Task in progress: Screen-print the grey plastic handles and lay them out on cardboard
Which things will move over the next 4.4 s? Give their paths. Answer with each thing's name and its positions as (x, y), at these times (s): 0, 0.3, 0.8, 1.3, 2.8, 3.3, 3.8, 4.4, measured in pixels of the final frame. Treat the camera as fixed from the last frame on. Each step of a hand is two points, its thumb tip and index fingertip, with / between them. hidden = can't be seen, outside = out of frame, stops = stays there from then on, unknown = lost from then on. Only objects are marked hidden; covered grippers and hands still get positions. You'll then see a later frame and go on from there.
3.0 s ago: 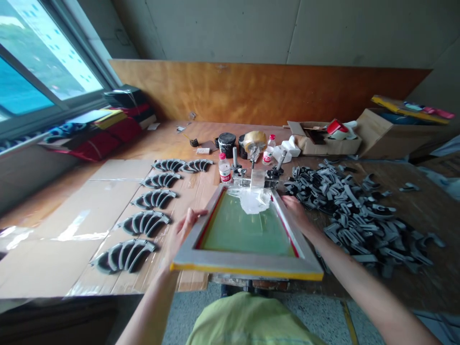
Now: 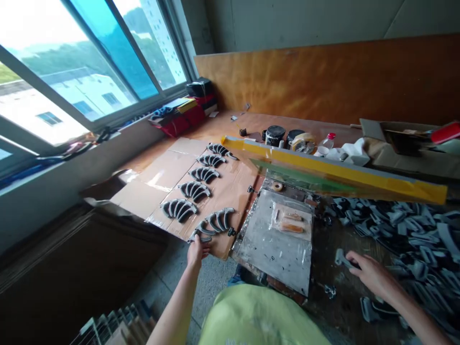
aluminium screen-printing frame with green mesh: (316, 175) (316, 175) (316, 175) (316, 175) (316, 175) (301, 174) (272, 232) (270, 230)
small ink squeegee: hidden hidden hidden hidden (305, 174) (305, 174) (305, 174) (288, 208)
bunch of nested grey handles: (218, 221) (218, 221) (216, 223) (215, 223) (234, 161) (235, 163) stops
grey plastic handle: (345, 260) (310, 228) (296, 225) (293, 223) hidden (281, 217) hidden hidden
left hand: (198, 234)/(208, 242) (200, 231)/(203, 241) (230, 219)/(226, 221) (226, 222)/(215, 224) (245, 169)/(239, 166) (240, 161)/(246, 166) (240, 197)/(246, 200) (245, 213)/(245, 205)
right hand: (346, 263)/(342, 259) (312, 235)/(308, 230) (300, 233)/(297, 229) (297, 229)/(293, 225) (294, 227)/(288, 224) (276, 224)/(273, 212) (322, 209)/(319, 199) (293, 211)/(289, 214)

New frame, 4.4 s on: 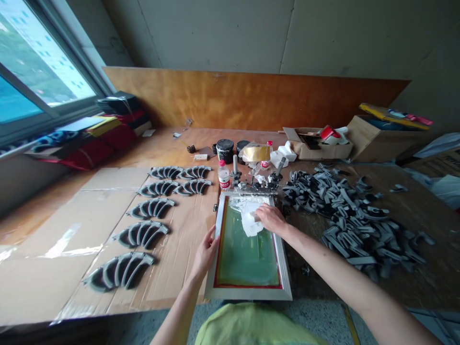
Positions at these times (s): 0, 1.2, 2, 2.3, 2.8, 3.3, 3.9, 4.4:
aluminium screen-printing frame with green mesh: (249, 244) (257, 202) (245, 181) (245, 181) (245, 181) (253, 237) (248, 245) (248, 247)
small ink squeegee: (257, 215) (257, 183) (257, 183) (257, 183) (257, 183) (257, 183) (257, 216) (258, 225)
grey plastic handle: hidden (260, 224) (194, 245) stops
grey plastic handle: hidden hidden hidden (322, 218) (252, 224) hidden hidden hidden
left hand: (218, 236)/(215, 227) (204, 191)/(212, 195) (198, 241)/(195, 257) unknown
right hand: (260, 215)/(258, 219) (275, 205)/(274, 202) (335, 227)/(330, 228) (322, 223)/(316, 216) (254, 229)/(245, 224) (277, 210)/(282, 206) (262, 217)/(257, 220) (264, 224)/(257, 225)

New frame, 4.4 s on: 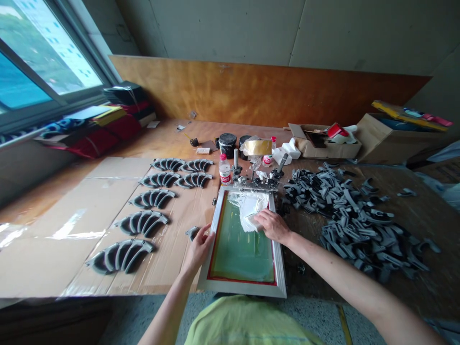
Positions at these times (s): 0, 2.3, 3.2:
aluminium screen-printing frame with green mesh: (244, 241) (229, 173) (244, 231)
small ink squeegee: (255, 220) hidden (257, 181)
left hand: (214, 232)/(213, 227) (184, 240)/(182, 253) (199, 209)/(207, 213)
right hand: (262, 220)/(255, 221) (328, 231)/(325, 231) (284, 205)/(279, 203)

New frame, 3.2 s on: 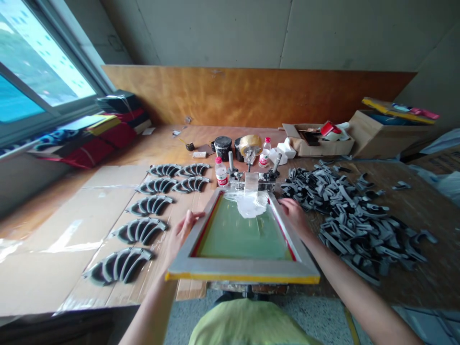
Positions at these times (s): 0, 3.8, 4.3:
small ink squeegee: (252, 182) (252, 182) (252, 204)
left hand: (195, 213)/(203, 217) (195, 213)/(204, 215) (211, 235)/(210, 230)
right hand: (281, 204)/(276, 203) (279, 204)/(272, 198) (255, 209)/(252, 209)

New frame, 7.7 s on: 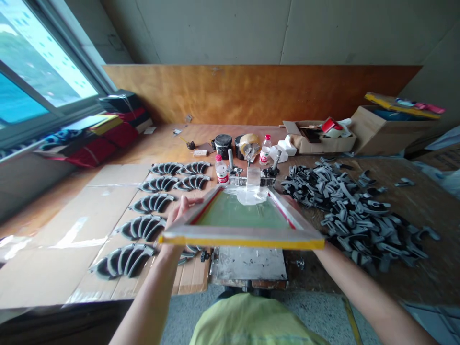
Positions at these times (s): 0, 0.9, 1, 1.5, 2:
aluminium screen-printing frame with green mesh: (243, 216) (241, 236) (241, 237) (242, 238) (244, 180)
small ink squeegee: (253, 177) (257, 216) (257, 212) (253, 194) hidden
left hand: (189, 200)/(200, 205) (212, 235)/(211, 229) (211, 235)/(212, 230) (210, 233)/(209, 228) (193, 179)/(202, 186)

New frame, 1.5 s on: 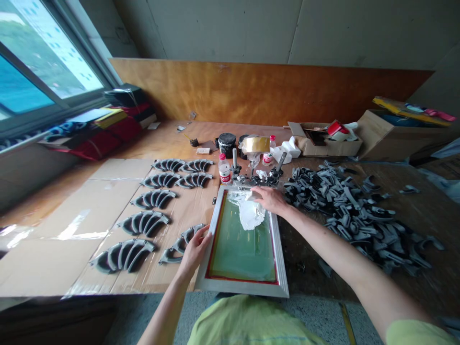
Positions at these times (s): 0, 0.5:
aluminium screen-printing frame with green mesh: (244, 240) (251, 182)
left hand: (212, 232)/(211, 227) (197, 178)/(206, 185)
right hand: (255, 202)/(250, 193) (276, 202)/(277, 201)

